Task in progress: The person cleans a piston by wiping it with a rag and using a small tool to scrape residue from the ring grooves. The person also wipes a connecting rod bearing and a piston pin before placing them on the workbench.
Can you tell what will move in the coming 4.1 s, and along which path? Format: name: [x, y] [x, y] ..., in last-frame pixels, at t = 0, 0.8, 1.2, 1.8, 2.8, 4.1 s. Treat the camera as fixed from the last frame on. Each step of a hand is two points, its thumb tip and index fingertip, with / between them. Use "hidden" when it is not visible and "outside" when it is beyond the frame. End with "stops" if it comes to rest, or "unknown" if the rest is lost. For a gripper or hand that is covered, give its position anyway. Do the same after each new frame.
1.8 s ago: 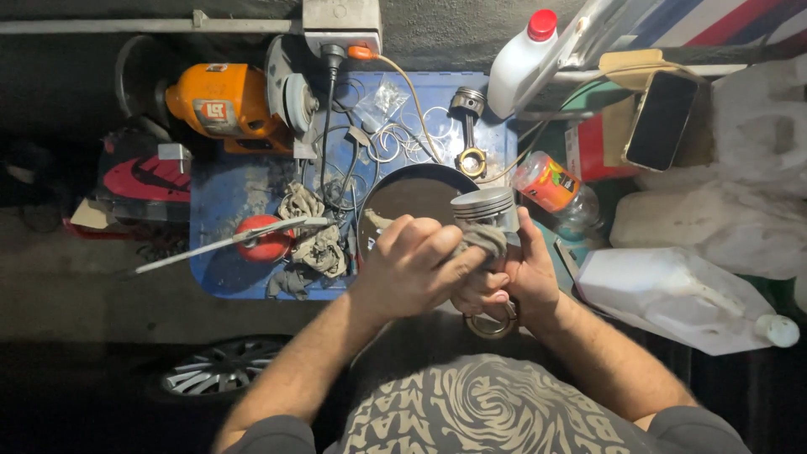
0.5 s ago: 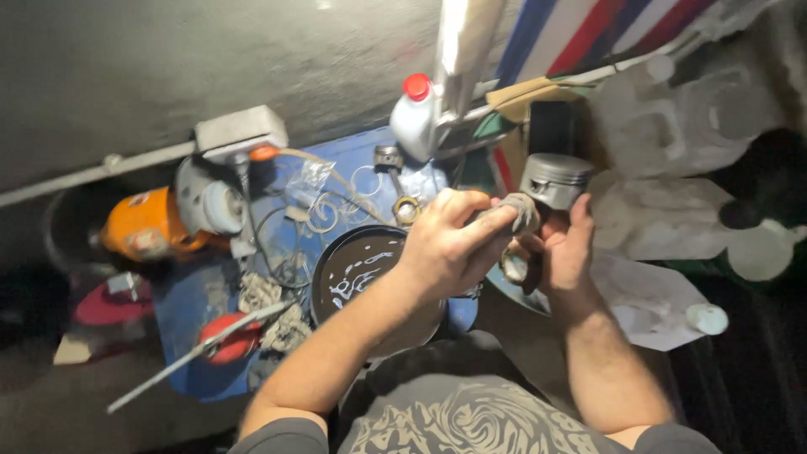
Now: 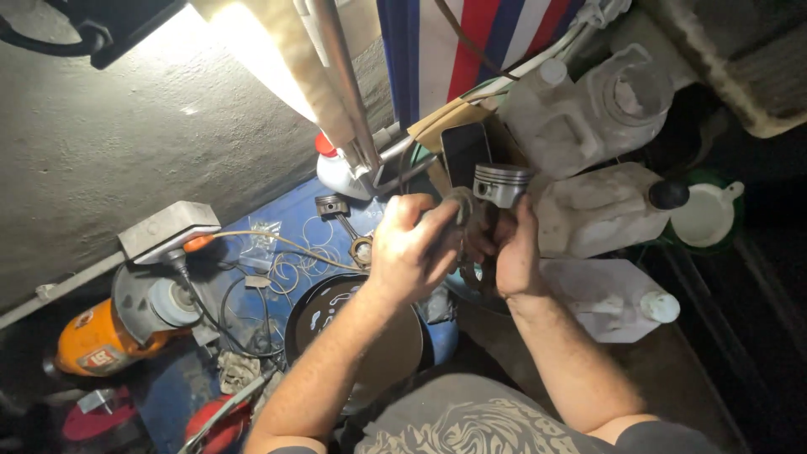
silver piston with connecting rod: [499, 193] [489, 199] [493, 204] [441, 281] [479, 182] [487, 179]
dirty grey rag: [463, 208] [444, 218] [424, 249] [400, 348] [438, 193] [418, 195]
left hand: [457, 233]/[454, 203] [440, 246]/[442, 220] [422, 275]/[422, 252] [389, 365]/[397, 345] [435, 214]/[444, 191] [423, 213]/[428, 188]
right hand: [532, 200]/[484, 228] [524, 212]/[476, 238] [521, 208]/[479, 239] [484, 280]/[426, 304] [508, 184]/[459, 207] [505, 188]/[452, 188]

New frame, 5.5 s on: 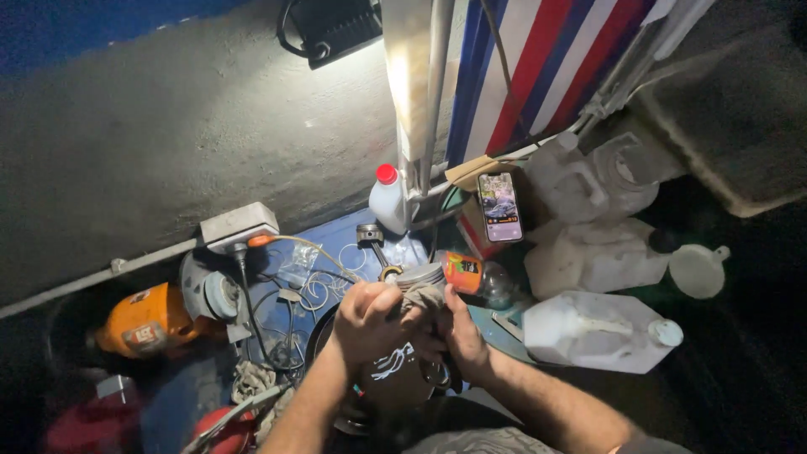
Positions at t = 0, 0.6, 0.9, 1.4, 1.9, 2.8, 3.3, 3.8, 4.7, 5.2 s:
silver piston with connecting rod: [422, 282] [383, 375] [359, 421] [329, 406] [345, 431] [390, 438] [366, 431] [330, 450] outside outside
dirty grey rag: [421, 304] [347, 381] [314, 412] [274, 424] outside outside [304, 432] [282, 439] outside outside
left hand: [412, 313]/[418, 306] [344, 419]/[357, 361] [334, 442]/[328, 388] [298, 424]/[279, 391] outside/[290, 429] outside outside outside/[292, 433] outside outside
right hand: [450, 287]/[409, 314] [391, 362]/[402, 404] [348, 384]/[358, 431] [317, 441]/[334, 403] [341, 404]/[362, 452] [379, 395]/[381, 447] [395, 438]/outside [376, 437]/[377, 448] outside/[269, 440] outside/[264, 437]

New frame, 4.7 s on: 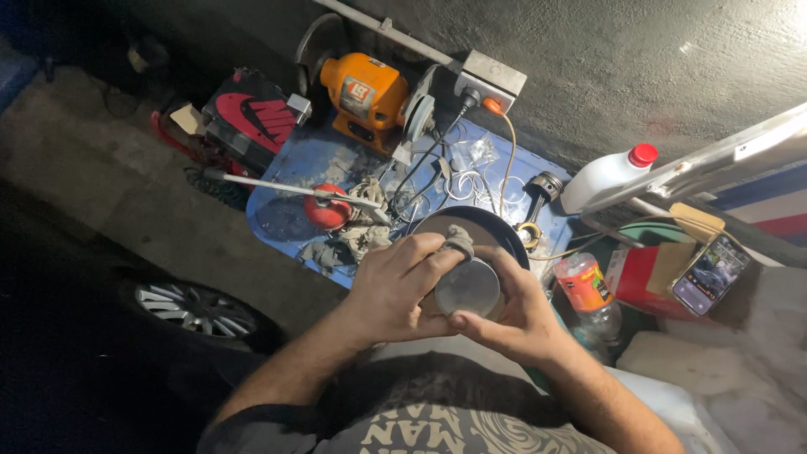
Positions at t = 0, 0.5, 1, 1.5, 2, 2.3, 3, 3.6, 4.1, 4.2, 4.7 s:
silver piston with connecting rod: [468, 290] [465, 290] [454, 287] [416, 254] [417, 261] [414, 259] [408, 281] [426, 286] [459, 277] [464, 274] [466, 271]
dirty grey rag: [458, 241] [457, 243] [447, 238] [436, 262] [400, 207] [403, 204] [421, 250] [430, 244] [367, 228] [374, 230] hidden
left hand: [471, 314]/[462, 256] [472, 322]/[461, 259] [472, 323]/[450, 250] [374, 261]/[418, 208] [381, 269]/[385, 194] [379, 283]/[397, 206] [369, 294]/[405, 253] [405, 319]/[397, 254] [460, 310]/[452, 261] [460, 302]/[451, 281] [466, 295]/[435, 291]
right hand: [456, 314]/[459, 245] [458, 295]/[469, 239] [502, 259]/[468, 238] [443, 326]/[449, 238] [457, 320]/[476, 259] [457, 320]/[473, 260] [691, 261]/[588, 216] [512, 259]/[488, 262] [481, 266]/[488, 269] [479, 271]/[487, 270] [505, 283]/[508, 280]

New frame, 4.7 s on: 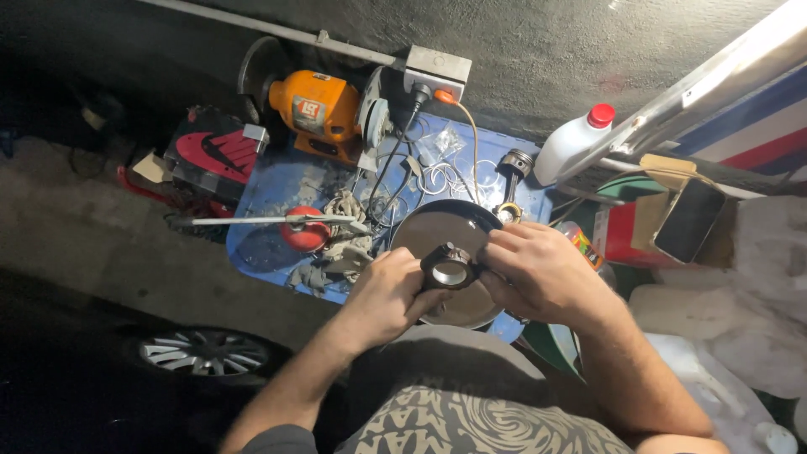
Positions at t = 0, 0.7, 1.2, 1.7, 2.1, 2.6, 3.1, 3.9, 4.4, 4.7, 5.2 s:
silver piston with connecting rod: [444, 271] [450, 276] [450, 278] [451, 282] [450, 282] [455, 290] [460, 298] [460, 298] [460, 298] [460, 300] [429, 290]
left hand: [449, 295]/[420, 296] [448, 302]/[418, 300] [446, 303]/[415, 303] [447, 305]/[414, 305] [443, 306]/[412, 304] [451, 312]/[424, 302] [451, 317]/[429, 301] [450, 316]/[428, 301] [450, 317]/[427, 303] [451, 317]/[428, 302] [439, 253]/[450, 263]
right hand: [482, 277]/[487, 272] [490, 287]/[495, 282] [490, 289]/[491, 282] [492, 292]/[493, 286] [490, 297]/[488, 285] [477, 288]/[485, 274] [482, 294]/[485, 286] [481, 293]/[489, 287] [481, 290]/[487, 289] [480, 290]/[487, 290] [465, 302]/[442, 249]

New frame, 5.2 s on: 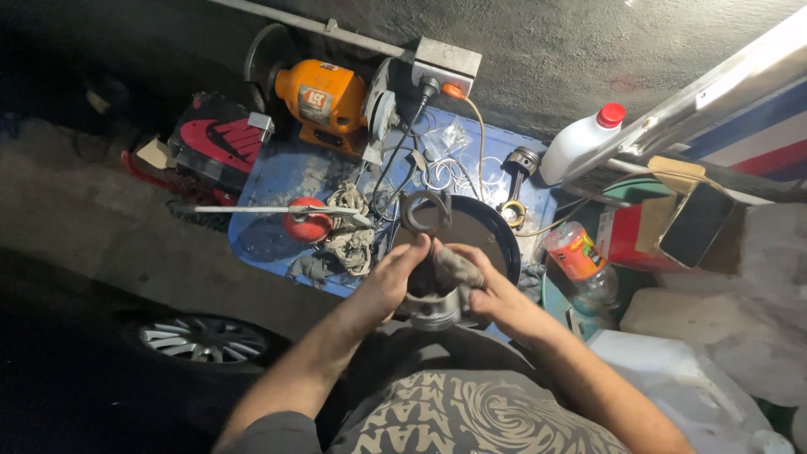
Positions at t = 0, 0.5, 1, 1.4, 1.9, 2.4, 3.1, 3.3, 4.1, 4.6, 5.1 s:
silver piston with connecting rod: [430, 284] [464, 298] [470, 287] [477, 306] [467, 313] [488, 347] [452, 294] [465, 294] [477, 313] [514, 274] [524, 269]
dirty grey rag: [456, 267] [480, 260] [500, 253] [502, 264] [512, 274] [475, 285] [527, 308] [548, 301] [542, 333] [555, 271] [566, 256]
left hand: [442, 246]/[452, 257] [452, 292]/[452, 242] [431, 301]/[407, 241] [425, 295]/[413, 268] [422, 305]/[419, 291] [464, 348]/[467, 336] [422, 283]/[405, 270] [417, 278]/[400, 264] [437, 300]/[420, 288] [464, 307]/[439, 286] [485, 298]/[479, 321]
right hand: [467, 297]/[444, 243] [480, 340]/[448, 291] [505, 337]/[481, 278] [558, 275]/[483, 268] [538, 302]/[518, 283] [522, 296]/[534, 280] [506, 333]/[534, 300] [555, 331]/[551, 281] [499, 289]/[494, 283] [519, 299]/[513, 251] [556, 293]/[524, 235]

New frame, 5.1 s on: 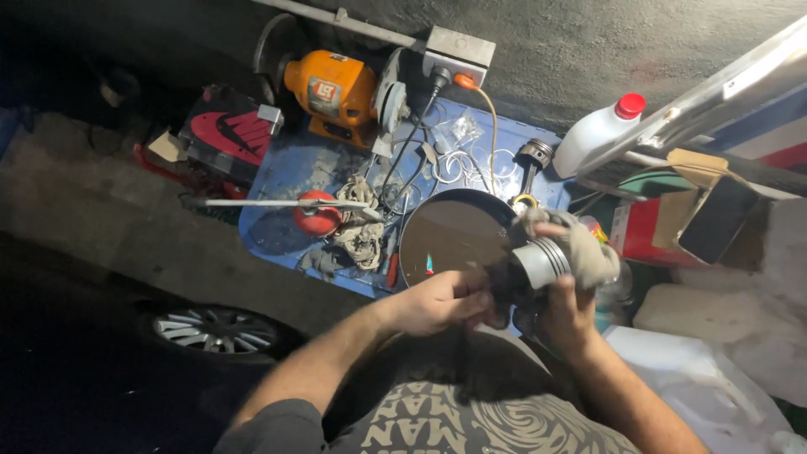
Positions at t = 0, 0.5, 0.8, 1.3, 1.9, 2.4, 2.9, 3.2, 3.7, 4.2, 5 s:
silver piston with connecting rod: [533, 266] [485, 239] [450, 224] [352, 218] [457, 228] [461, 244] [434, 241] [431, 259] [453, 264] [458, 319] hidden
dirty grey rag: [577, 252] [540, 262] [511, 259] [434, 134] [424, 168] stops
crumpled light grey rag: [361, 243] [361, 243] [361, 243] [361, 243] [361, 243] [361, 243] [351, 281] [394, 313] [371, 272] [474, 273] [464, 305]
left hand: [493, 295]/[487, 318] [446, 258]/[432, 244] [416, 250]/[400, 235] [343, 249]/[333, 246] [341, 253]/[336, 238] [333, 245]/[330, 248] [273, 278]/[278, 276] [329, 282]/[318, 269] [442, 314]/[434, 257] [469, 287]/[487, 275] [473, 292]/[473, 275]
right hand: [567, 291]/[534, 231] [526, 236]/[505, 248] [500, 256]/[515, 304] [417, 180]/[438, 152] [465, 222]/[442, 235] [486, 235]/[443, 248] [421, 279]/[412, 252] [416, 342]/[401, 288] [456, 285]/[430, 290] [453, 314]/[444, 332] [447, 306]/[441, 329]

